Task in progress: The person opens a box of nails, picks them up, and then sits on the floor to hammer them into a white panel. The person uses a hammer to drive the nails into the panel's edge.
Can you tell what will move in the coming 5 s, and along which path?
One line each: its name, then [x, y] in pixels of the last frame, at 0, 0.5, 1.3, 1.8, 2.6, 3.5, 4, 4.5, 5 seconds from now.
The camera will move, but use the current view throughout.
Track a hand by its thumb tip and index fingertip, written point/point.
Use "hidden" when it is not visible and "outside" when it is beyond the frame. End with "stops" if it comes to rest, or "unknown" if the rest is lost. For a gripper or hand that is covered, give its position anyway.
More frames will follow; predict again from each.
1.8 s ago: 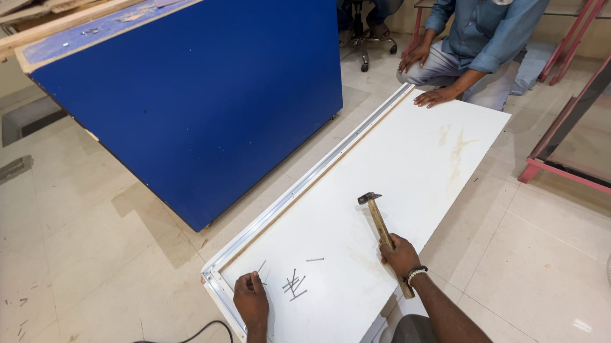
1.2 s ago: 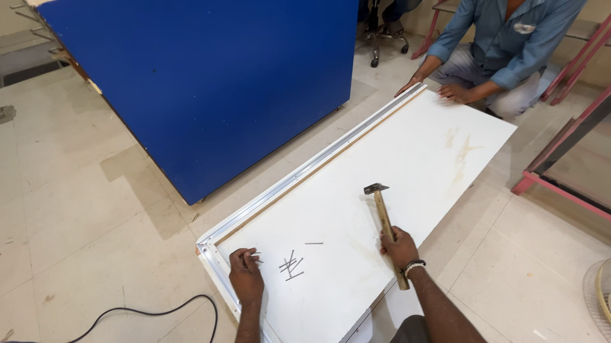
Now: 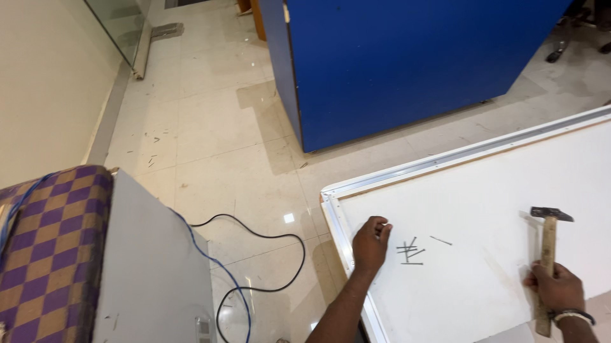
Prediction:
wooden-handled hammer: [548, 259] [502, 258] [473, 242] [470, 242] [489, 247] [484, 257] [462, 268] [465, 262] [447, 266]
left hand: [391, 226]/[384, 222] [393, 226]/[387, 223] [397, 234]/[395, 222] [396, 217]/[367, 184] [387, 237]/[384, 230] [383, 228]/[382, 221] [359, 213]/[358, 207] [347, 204]/[346, 203] [346, 207]/[344, 206]
right hand: [533, 261]/[531, 266] [498, 265]/[486, 259] [472, 247]/[464, 247] [467, 251]/[461, 251] [479, 253]/[475, 252] [478, 261]/[474, 264] [460, 272]/[449, 275] [463, 266]/[454, 269] [449, 277]/[439, 274]

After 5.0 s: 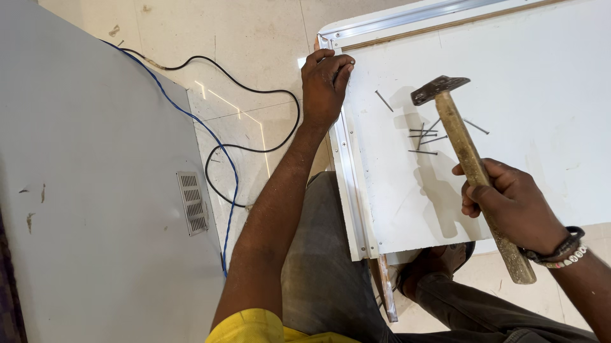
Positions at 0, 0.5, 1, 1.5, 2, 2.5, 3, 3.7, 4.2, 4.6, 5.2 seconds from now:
wooden-handled hammer: [474, 170] [432, 117] [511, 159] [499, 174] [487, 191] [473, 209] [441, 140] [403, 130] [386, 127] [388, 125] [394, 116]
left hand: [353, 66]/[351, 62] [351, 69]/[351, 66] [360, 82]/[362, 78] [371, 110]/[377, 100] [372, 114]/[379, 109] [352, 77]/[352, 71] [349, 70]/[350, 68] [350, 72]/[352, 68] stops
right hand: [470, 185]/[457, 176] [430, 145]/[432, 140] [517, 201]/[507, 180] [480, 181]/[479, 167] [493, 210]/[490, 195] [473, 247]/[458, 221] [439, 171]/[432, 148] [396, 162]/[405, 142] [386, 156]/[396, 130] [387, 153]/[397, 126] [390, 152]/[400, 126]

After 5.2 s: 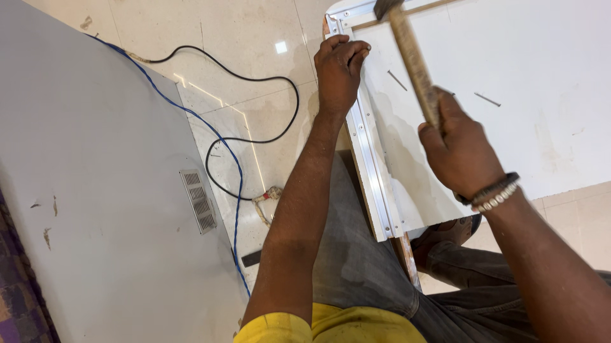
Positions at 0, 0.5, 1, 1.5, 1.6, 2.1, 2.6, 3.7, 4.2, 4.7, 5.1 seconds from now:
wooden-handled hammer: [424, 91] [417, 91] [414, 106] [411, 106] [412, 99] [413, 99] [411, 102] hidden hidden hidden [468, 84]
left hand: [364, 54]/[365, 49] [366, 53]/[365, 49] [353, 50]/[323, 36] [343, 54]/[337, 65] [344, 54]/[337, 65] [344, 53]/[341, 70] [344, 53]/[341, 72] [379, 66]/[377, 68] unknown
right hand: [423, 129]/[428, 102] [419, 130]/[423, 107] [410, 131]/[408, 121] [409, 135]/[407, 124] [412, 131]/[410, 120] [413, 134]/[409, 122] [411, 137]/[407, 126] [445, 138]/[442, 135] unknown

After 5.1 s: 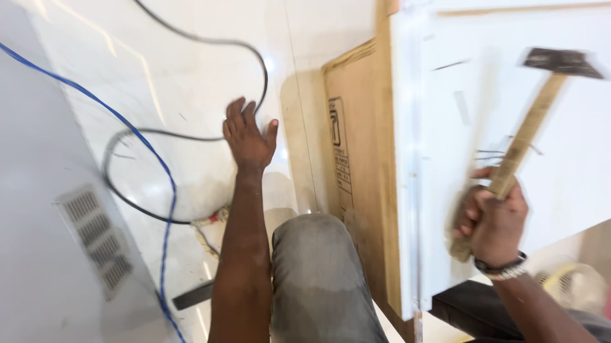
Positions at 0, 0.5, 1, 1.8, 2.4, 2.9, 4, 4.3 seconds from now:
wooden-handled hammer: [520, 145] [556, 191] [571, 171] outside [557, 165] outside outside outside
steel nail: [451, 65] [451, 65] [451, 65] [451, 65] [459, 53] [471, 53] [476, 65] [476, 65]
left hand: [274, 114]/[249, 97] [418, 42]/[381, 45] [419, 21]/[392, 62] [476, 51]/[432, 18] [456, 62]/[453, 58] [468, 62]/[464, 60] outside outside
right hand: [484, 191]/[479, 177] [543, 242]/[527, 210] [562, 216]/[541, 189] outside [548, 204]/[514, 191] outside outside [587, 335]/[528, 341]

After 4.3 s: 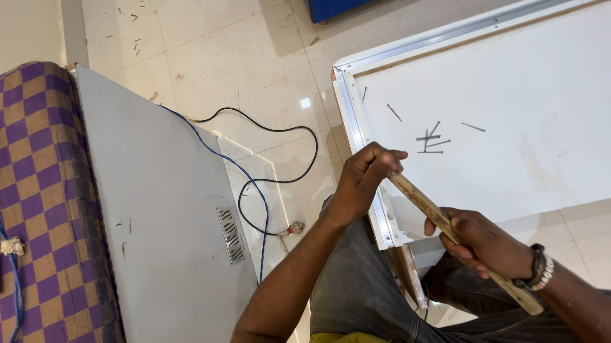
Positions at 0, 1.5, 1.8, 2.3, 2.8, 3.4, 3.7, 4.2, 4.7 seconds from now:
wooden-handled hammer: [451, 229] [458, 225] [472, 222] outside [509, 291] outside [601, 342] outside [477, 244]
left hand: [389, 156]/[396, 166] [415, 156]/[409, 170] [414, 158]/[429, 157] [479, 199]/[469, 191] [412, 214]/[406, 205] [375, 203]/[368, 196] [406, 216]/[406, 207] [542, 191]/[563, 131] [410, 154]/[423, 158]
right hand: [452, 215]/[432, 235] [461, 214]/[441, 227] [472, 209]/[450, 230] [603, 293]/[592, 295] [503, 295]/[503, 301] [476, 340]/outside [610, 336]/[589, 340] outside/[576, 266] [466, 215]/[444, 236]

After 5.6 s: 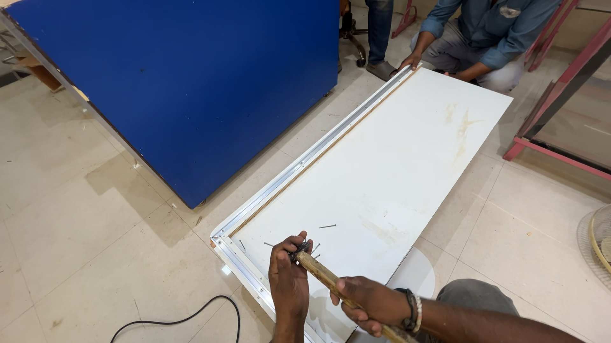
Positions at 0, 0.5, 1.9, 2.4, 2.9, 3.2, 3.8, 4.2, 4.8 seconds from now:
wooden-handled hammer: [346, 292] [349, 299] [271, 253] [272, 257] [267, 236] [272, 255] [273, 228] [278, 218] [277, 258]
left hand: [275, 252]/[293, 250] [272, 247]/[291, 250] [244, 263]/[249, 274] stops
right hand: [339, 278]/[339, 305] [340, 289]/[340, 310] [284, 270]/[287, 266] [279, 261]/[280, 254] [279, 249]/[279, 246] [282, 273]/[283, 270] [286, 247]/[285, 240] [279, 241]/[280, 232] [286, 268]/[286, 259]

